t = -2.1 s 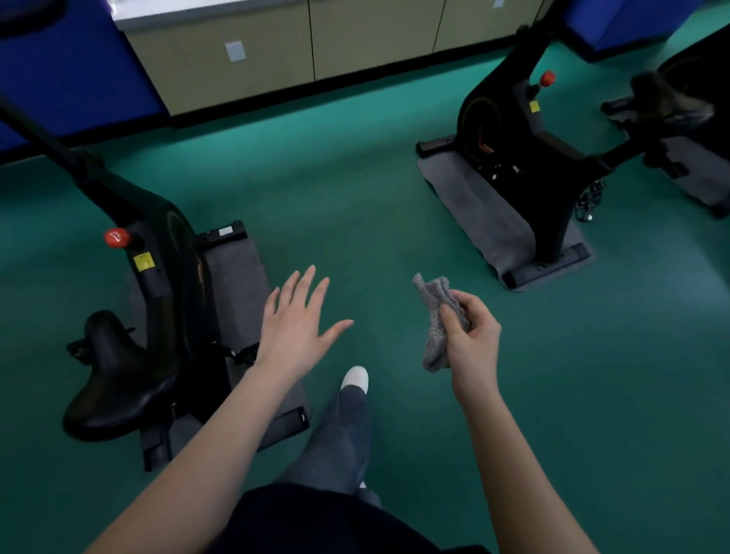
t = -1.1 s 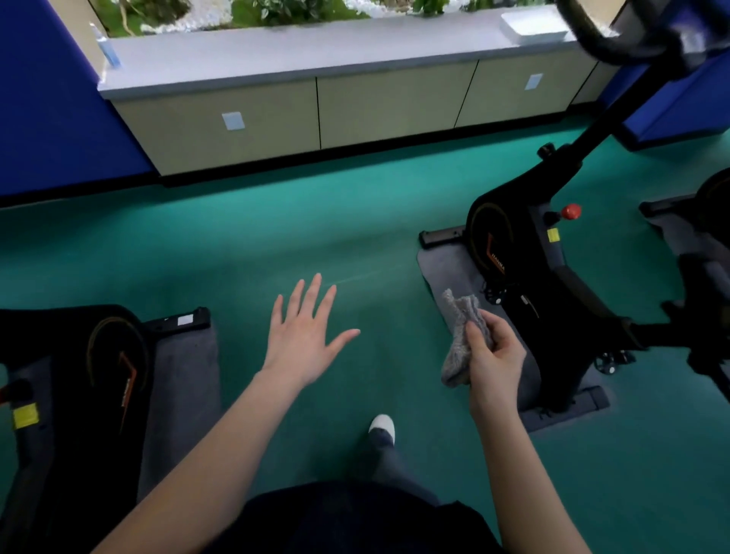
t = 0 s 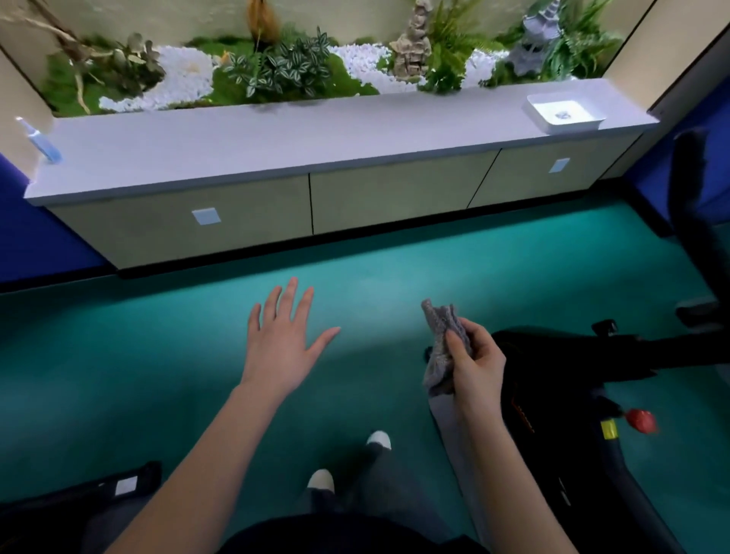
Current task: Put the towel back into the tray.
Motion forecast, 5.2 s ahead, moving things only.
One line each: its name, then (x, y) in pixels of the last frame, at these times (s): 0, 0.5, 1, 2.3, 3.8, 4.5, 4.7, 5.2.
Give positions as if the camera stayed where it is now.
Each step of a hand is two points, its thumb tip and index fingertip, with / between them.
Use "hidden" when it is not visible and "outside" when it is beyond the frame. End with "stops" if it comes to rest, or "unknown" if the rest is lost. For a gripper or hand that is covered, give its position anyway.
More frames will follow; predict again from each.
small gray towel: (441, 345) (486, 214) (499, 143) (657, 88) (654, 12) (637, 7) (636, 7) (632, 11)
left hand: (333, 327)/(307, 287) (421, 196)/(398, 173) (448, 121)/(434, 104) (612, 65)/(599, 60) (646, 6)/(619, 7) outside/(631, 3) (641, 5)/(631, 1) (630, 4)/(631, 1)
right hand: (447, 333)/(449, 323) (491, 207)/(495, 195) (506, 138)/(509, 129) (663, 84)/(668, 78) (653, 6)/(651, 2) (633, 1)/outside (633, 1)/outside (636, 12)/(635, 9)

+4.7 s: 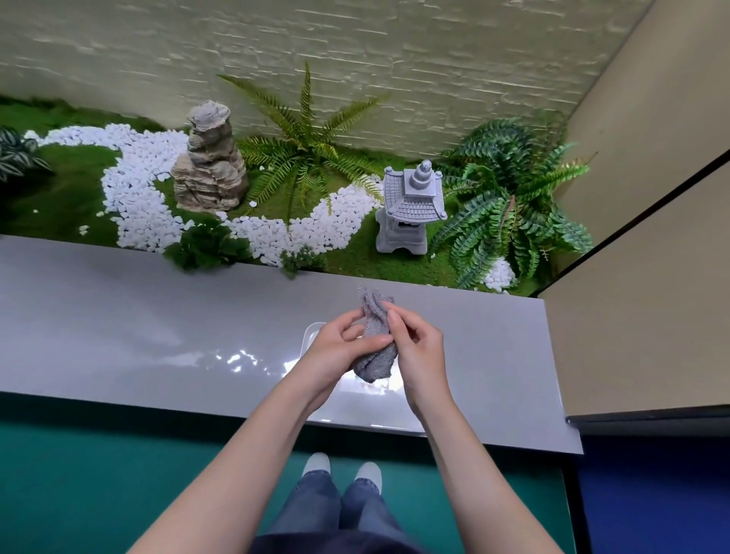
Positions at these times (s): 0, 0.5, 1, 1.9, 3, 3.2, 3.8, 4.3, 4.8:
small gray towel: (375, 338) (382, 334) (373, 351) (383, 357) (385, 334) (383, 330) (384, 326) (379, 324) (401, 336)
left hand: (390, 339)/(382, 311) (356, 326)/(376, 313) (364, 345)/(377, 327) (358, 339)/(352, 335) (397, 299)/(385, 298) (390, 284)/(393, 294) (383, 298)/(388, 293) (374, 281)/(380, 263) (388, 313)/(389, 284)
right hand: (386, 312)/(377, 303) (422, 322)/(412, 318) (402, 331)/(373, 335) (406, 327)/(404, 329) (391, 307)/(392, 295) (387, 303)/(393, 304) (392, 303)/(387, 295) (407, 290)/(406, 299) (416, 289)/(412, 296)

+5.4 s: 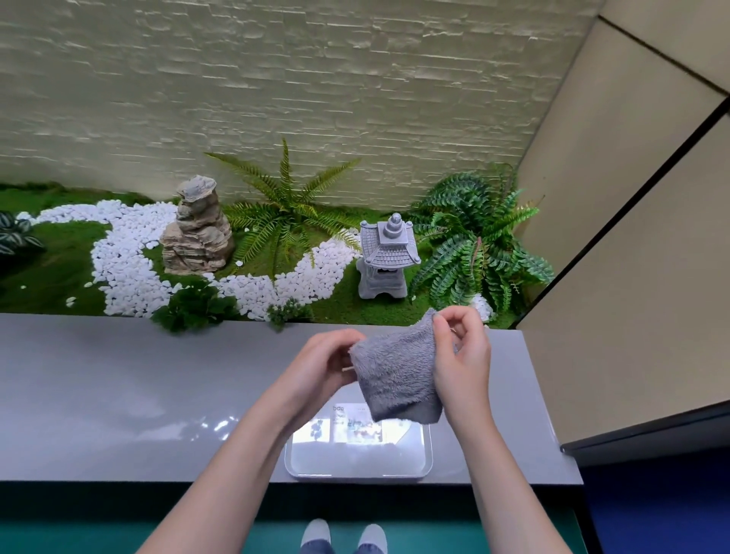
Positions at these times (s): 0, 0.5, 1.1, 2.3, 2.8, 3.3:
small gray towel: (399, 370) (393, 368) (383, 369) (341, 424) (357, 423) (358, 424)
left hand: (371, 335)/(370, 356) (370, 320)/(368, 337) (361, 322)/(361, 331) (312, 419)/(297, 397) (314, 429)/(299, 403) (313, 432)/(300, 406)
right hand: (435, 317)/(435, 319) (431, 335)/(427, 337) (403, 342)/(390, 344) (345, 400)/(340, 402) (373, 407)/(375, 409) (360, 432)/(373, 410)

